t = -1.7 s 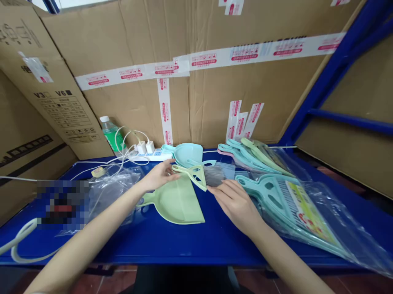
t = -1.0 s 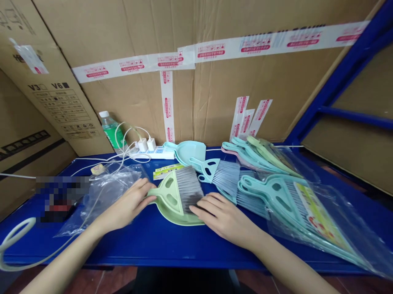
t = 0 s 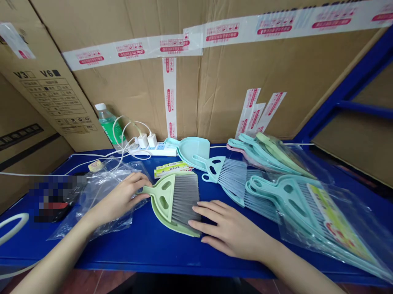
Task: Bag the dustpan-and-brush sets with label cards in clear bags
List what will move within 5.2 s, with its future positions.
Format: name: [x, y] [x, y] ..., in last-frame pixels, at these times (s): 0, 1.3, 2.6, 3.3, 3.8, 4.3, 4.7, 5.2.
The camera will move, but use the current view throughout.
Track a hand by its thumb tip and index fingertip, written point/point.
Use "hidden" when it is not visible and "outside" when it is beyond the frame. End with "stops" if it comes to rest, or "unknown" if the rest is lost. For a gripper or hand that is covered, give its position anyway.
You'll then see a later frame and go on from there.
green hand brush with grey bristles: [173, 198] [180, 201] [177, 204] [177, 204] [177, 205] [177, 206] [177, 212] [177, 211]
green dustpan: [172, 210] [177, 209] [171, 211] [172, 211] [173, 212] [173, 214] [172, 220] [173, 220]
left hand: [150, 192]/[153, 191] [154, 200]/[158, 198] [150, 190]/[156, 191] [154, 189]/[160, 194] [156, 189]/[160, 195] [158, 191]/[159, 197] [154, 195]/[156, 201] [149, 195]/[153, 201]
right hand: [200, 238]/[189, 224] [204, 239]/[194, 220] [181, 228]/[169, 198] [180, 231]/[168, 200] [177, 232]/[163, 203] [175, 234]/[162, 205] [181, 229]/[169, 195] [183, 222]/[175, 188]

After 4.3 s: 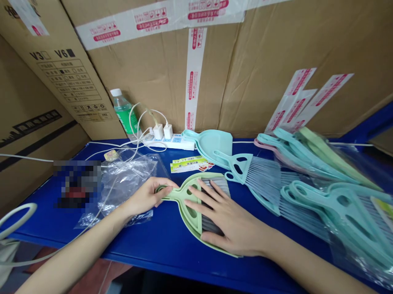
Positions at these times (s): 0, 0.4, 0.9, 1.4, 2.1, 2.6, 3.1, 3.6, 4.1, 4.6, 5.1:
yellow-green mushroom label card: [191, 165] [191, 165] [191, 165] [191, 165] [191, 165] [194, 163] [194, 164] [193, 164] [192, 164] [200, 173] [201, 195]
left hand: [179, 189]/[178, 193] [174, 192]/[175, 198] [168, 191]/[172, 198] [169, 189]/[169, 197] [180, 171]/[185, 173] [189, 178]/[190, 172] [189, 177]/[189, 176] [184, 176]/[184, 173] [177, 177]/[178, 181] [176, 176]/[179, 181] [181, 180]/[184, 187]
right hand: [198, 237]/[182, 203] [204, 232]/[190, 193] [205, 224]/[196, 185] [207, 210]/[202, 187] [216, 201]/[215, 201] [223, 194]/[222, 206] [218, 195]/[221, 205] [226, 193]/[218, 201] [224, 194]/[220, 202] [224, 194]/[218, 201] [233, 191]/[224, 198]

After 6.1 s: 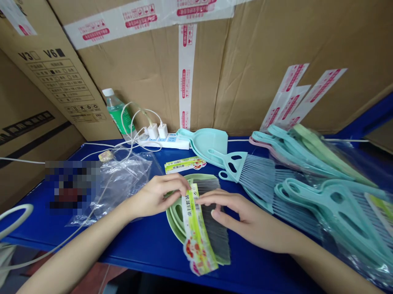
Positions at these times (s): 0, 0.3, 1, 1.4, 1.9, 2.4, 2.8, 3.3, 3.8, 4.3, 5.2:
yellow-green mushroom label card: [196, 229] [198, 217] [206, 217] [204, 216] [203, 216] [206, 217] stops
left hand: [181, 191]/[187, 201] [179, 185]/[190, 189] [180, 188]/[186, 191] [180, 188]/[186, 191] [179, 188]/[186, 191] [179, 189]/[186, 192] [179, 190]/[186, 192] [179, 189]/[186, 191] [178, 189]/[186, 191] [178, 189]/[186, 192] [158, 172]/[153, 181]
right hand: [207, 210]/[190, 204] [210, 198]/[195, 194] [210, 203]/[204, 199] [210, 202]/[205, 200] [213, 198]/[210, 202] [215, 197]/[212, 202] [216, 196]/[212, 200] [216, 193]/[210, 197] [211, 200]/[205, 187] [212, 204]/[206, 191] [221, 187]/[225, 200]

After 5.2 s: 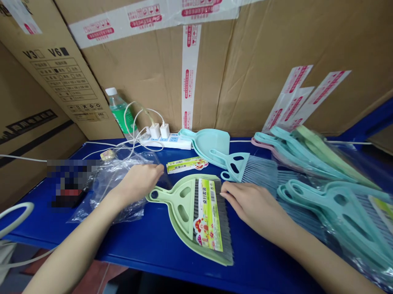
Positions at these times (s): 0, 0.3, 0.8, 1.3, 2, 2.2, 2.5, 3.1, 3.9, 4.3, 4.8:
left hand: [160, 171]/[155, 180] [166, 180]/[151, 189] [174, 191]/[161, 199] [168, 192]/[165, 201] stops
right hand: [224, 188]/[227, 201] [221, 193]/[231, 208] [221, 196]/[232, 208] [222, 193]/[233, 206] [225, 194]/[236, 207] [225, 194]/[236, 208] [225, 193]/[236, 206] [224, 194]/[235, 207] [224, 194]/[235, 208] [223, 194]/[234, 210] [223, 194]/[230, 202]

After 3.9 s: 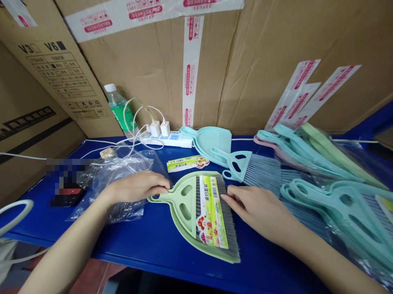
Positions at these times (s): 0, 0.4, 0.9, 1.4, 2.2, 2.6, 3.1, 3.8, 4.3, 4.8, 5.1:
left hand: [170, 192]/[166, 200] [170, 191]/[166, 199] [171, 191]/[167, 199] [170, 191]/[164, 200] [171, 191]/[167, 199] [172, 191]/[168, 199] [172, 191]/[167, 199] [172, 191]/[168, 198] [173, 192]/[169, 199] [148, 164]/[143, 165] [145, 169]/[144, 165]
right hand: [225, 193]/[237, 208] [225, 193]/[236, 209] [225, 193]/[231, 202] [226, 192]/[229, 199] [226, 189]/[236, 204] [227, 191]/[236, 204] [228, 192]/[237, 202] [228, 191]/[237, 201] [216, 204]/[202, 191] [213, 210]/[202, 192] [211, 214]/[203, 191]

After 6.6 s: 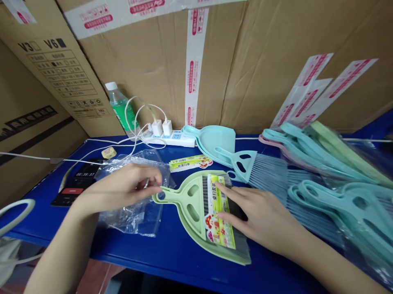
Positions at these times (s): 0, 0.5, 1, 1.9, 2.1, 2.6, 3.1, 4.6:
green hand brush with grey bristles: [203, 208] [198, 205] [194, 207] [204, 202] [204, 202] [201, 201] [197, 205] [203, 198]
green dustpan: [201, 218] [195, 215] [191, 218] [200, 214] [200, 214] [196, 213] [194, 216] [199, 210]
yellow-green mushroom label card: [219, 212] [213, 207] [210, 212] [219, 206] [219, 206] [216, 205] [212, 208] [217, 200]
clear plastic bag: [126, 194] [124, 195] [124, 195] [124, 196] [124, 197] [129, 196] [134, 194] [150, 198]
left hand: [163, 190]/[160, 193] [168, 200]/[169, 194] [163, 201]/[165, 194] [152, 180]/[148, 186] [155, 177]/[149, 190] [169, 178]/[166, 190] [185, 182]/[183, 194] [158, 174]/[156, 181]
right hand: [217, 208]/[212, 183] [226, 192]/[220, 171] [221, 189]/[224, 161] [225, 188]/[219, 163] [225, 187]/[220, 161] [222, 189]/[221, 161] [220, 193]/[217, 164] [225, 184]/[228, 157]

